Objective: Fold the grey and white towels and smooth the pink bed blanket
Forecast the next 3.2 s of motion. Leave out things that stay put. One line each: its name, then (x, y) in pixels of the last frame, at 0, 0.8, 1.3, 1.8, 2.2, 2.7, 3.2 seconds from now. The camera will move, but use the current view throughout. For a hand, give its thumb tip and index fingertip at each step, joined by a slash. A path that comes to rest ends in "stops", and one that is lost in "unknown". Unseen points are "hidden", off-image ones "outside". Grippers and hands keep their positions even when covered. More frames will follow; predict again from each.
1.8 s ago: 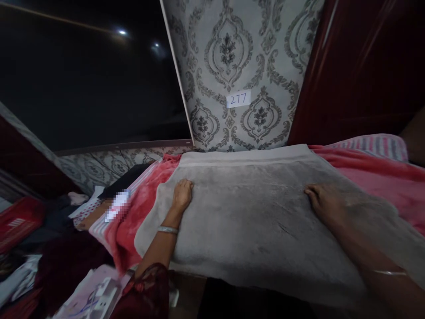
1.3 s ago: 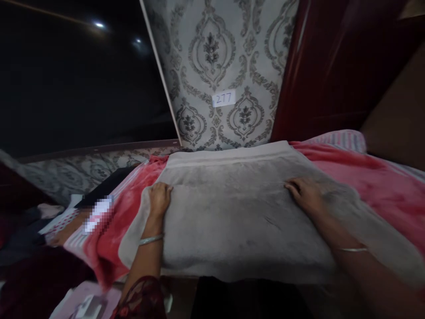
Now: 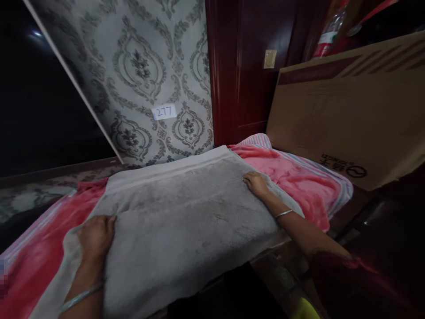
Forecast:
grey plush towel: (186, 222) (192, 243) (186, 228) (185, 227) (195, 223) (200, 224) (198, 219)
left hand: (113, 216)/(110, 222) (74, 240)/(72, 244) unknown
right hand: (244, 180)/(241, 179) (274, 178)/(270, 177) (321, 148)/(314, 140) (263, 135)/(269, 131) (245, 158)/(248, 155) (234, 166)/(238, 166) (248, 161)/(253, 163)

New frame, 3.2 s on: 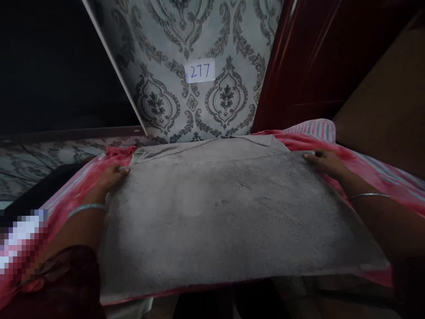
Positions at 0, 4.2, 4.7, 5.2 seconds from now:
grey plush towel: (222, 213) (217, 200) (217, 198) (219, 211)
right hand: (302, 155)/(308, 159) (372, 231)/(376, 235) (373, 231)/(369, 234) (389, 230)/(384, 218)

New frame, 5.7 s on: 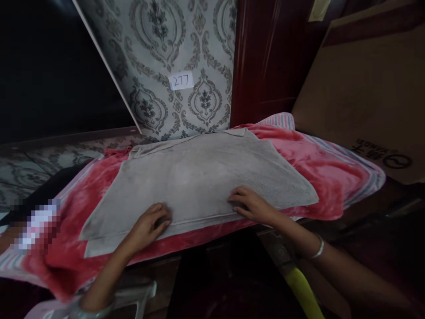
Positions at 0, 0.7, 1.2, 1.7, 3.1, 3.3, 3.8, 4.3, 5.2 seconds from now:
left hand: (170, 219)/(170, 222) (199, 185)/(199, 172) (198, 185)/(199, 172) (200, 187)/(200, 173) (201, 184)/(202, 174) (201, 187)/(202, 176) (141, 175)/(135, 172) (149, 166)/(145, 162) (168, 198)/(168, 184)
right hand: (231, 207)/(225, 204) (232, 161)/(229, 153) (260, 141)/(258, 140) unknown

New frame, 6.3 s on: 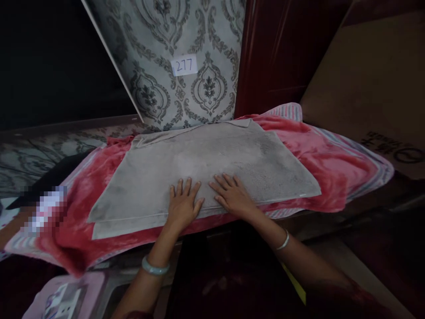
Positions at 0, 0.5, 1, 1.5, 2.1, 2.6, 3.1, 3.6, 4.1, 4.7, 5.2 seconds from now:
left hand: (202, 198)/(200, 183) (202, 191)/(202, 181) (217, 198)/(219, 184) (220, 204)/(224, 189) (136, 208)/(123, 200) (156, 197)/(151, 185) (172, 165)/(170, 156) (182, 155)/(178, 149) (134, 160)/(130, 157) (198, 186)/(197, 171) (148, 206)/(141, 194)
right hand: (214, 197)/(208, 184) (237, 175)/(233, 166) (262, 168)/(262, 160) (271, 168)/(272, 159) unknown

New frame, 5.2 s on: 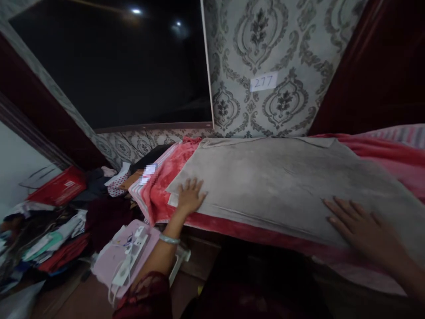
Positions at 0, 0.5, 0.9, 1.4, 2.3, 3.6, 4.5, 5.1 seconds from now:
left hand: (207, 193)/(203, 182) (222, 192)/(221, 181) (249, 206)/(251, 192) (249, 207)/(251, 192) (276, 183)/(277, 171) (264, 184)/(267, 172) (232, 175)/(232, 165) (219, 197)/(222, 185)
right hand: (330, 223)/(321, 203) (317, 213)/(312, 198) (292, 219)/(288, 203) (364, 227)/(358, 214) (340, 214)/(338, 200) (293, 195)/(288, 181) (265, 182)/(259, 171) (236, 200)/(229, 189)

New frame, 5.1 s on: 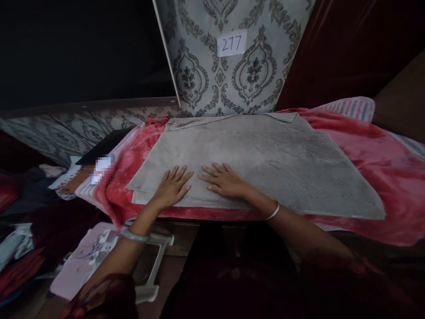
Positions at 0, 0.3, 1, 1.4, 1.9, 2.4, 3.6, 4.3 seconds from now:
left hand: (190, 187)/(193, 173) (175, 196)/(181, 186) (163, 182)/(162, 170) (150, 185)/(150, 180) (199, 171)/(199, 159) (220, 152)/(220, 143) (248, 151)/(250, 141) (264, 182)/(271, 168)
right hand: (207, 187)/(200, 176) (205, 205)/(194, 194) (186, 190)/(180, 180) (188, 211)/(176, 197) (230, 183)/(225, 169) (255, 163)/(249, 151) (276, 160)/(272, 147) (287, 166)/(277, 152)

